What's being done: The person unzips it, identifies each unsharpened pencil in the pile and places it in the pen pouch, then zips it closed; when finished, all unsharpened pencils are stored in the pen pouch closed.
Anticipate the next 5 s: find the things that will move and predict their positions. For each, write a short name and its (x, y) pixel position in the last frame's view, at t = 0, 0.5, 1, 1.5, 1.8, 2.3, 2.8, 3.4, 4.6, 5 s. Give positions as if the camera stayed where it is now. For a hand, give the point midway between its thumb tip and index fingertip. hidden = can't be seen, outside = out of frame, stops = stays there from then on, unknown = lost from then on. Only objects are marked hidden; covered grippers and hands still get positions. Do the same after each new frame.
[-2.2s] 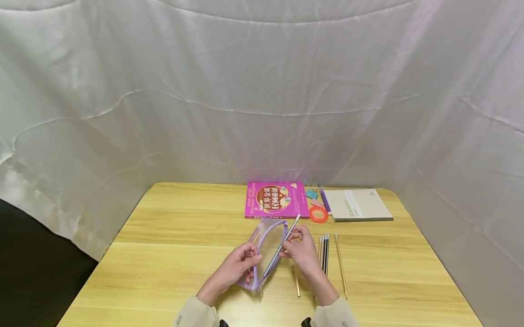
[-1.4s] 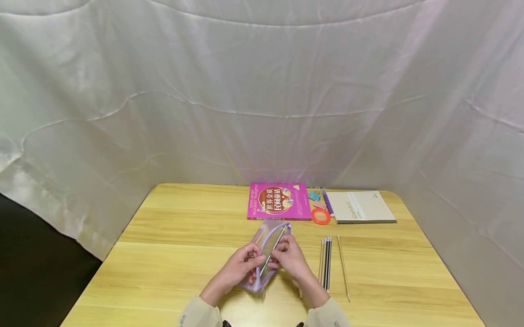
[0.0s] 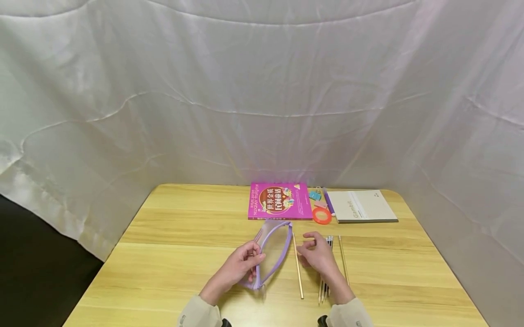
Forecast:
plain light wooden pencil: (298, 265) (298, 265) (297, 265) (298, 264) (299, 263) (303, 260) (305, 244) (304, 242) (281, 253) (278, 254)
right hand: (302, 242) (297, 249) (297, 252) (300, 251) (300, 251) (304, 247) (311, 232) (311, 234) (285, 249) (281, 251)

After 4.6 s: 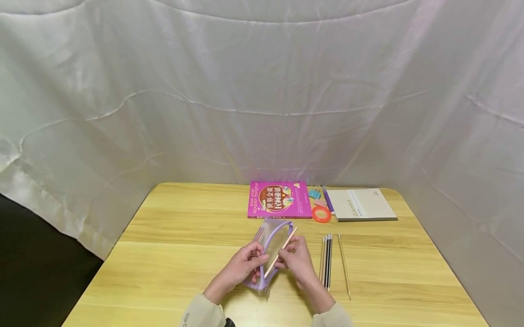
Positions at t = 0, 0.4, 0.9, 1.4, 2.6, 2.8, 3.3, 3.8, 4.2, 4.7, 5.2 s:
left hand: (268, 259) (269, 259) (268, 260) (267, 256) (266, 261) (265, 267) (255, 288) (256, 284) (253, 277) stops

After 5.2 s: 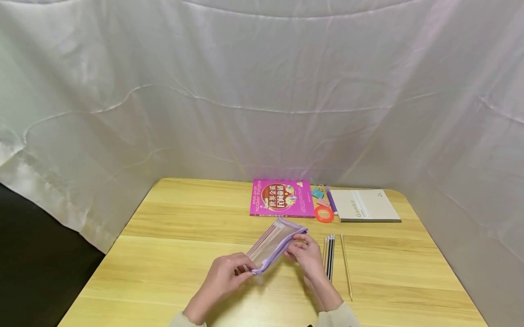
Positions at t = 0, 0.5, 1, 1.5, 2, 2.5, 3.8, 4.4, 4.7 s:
left hand: (257, 273) (257, 272) (260, 269) (260, 268) (260, 268) (260, 268) (236, 266) stops
right hand: (291, 242) (294, 247) (273, 271) (263, 282) (264, 282) (271, 271) (317, 241) stops

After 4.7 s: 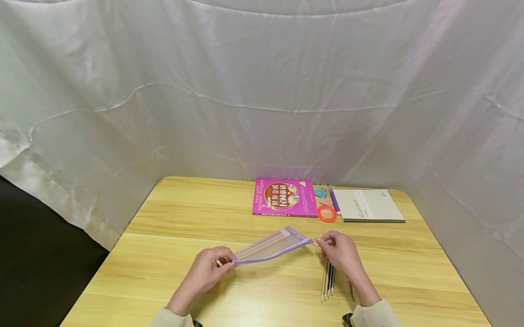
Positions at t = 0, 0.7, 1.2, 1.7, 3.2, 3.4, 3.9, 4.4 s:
clear mesh pen pouch with purple trim: (273, 246) (271, 247) (272, 246) (272, 247) (271, 237) stops
left hand: (238, 265) (237, 262) (239, 254) (238, 250) (239, 244) stops
right hand: (320, 243) (316, 243) (318, 247) (317, 251) (308, 253) stops

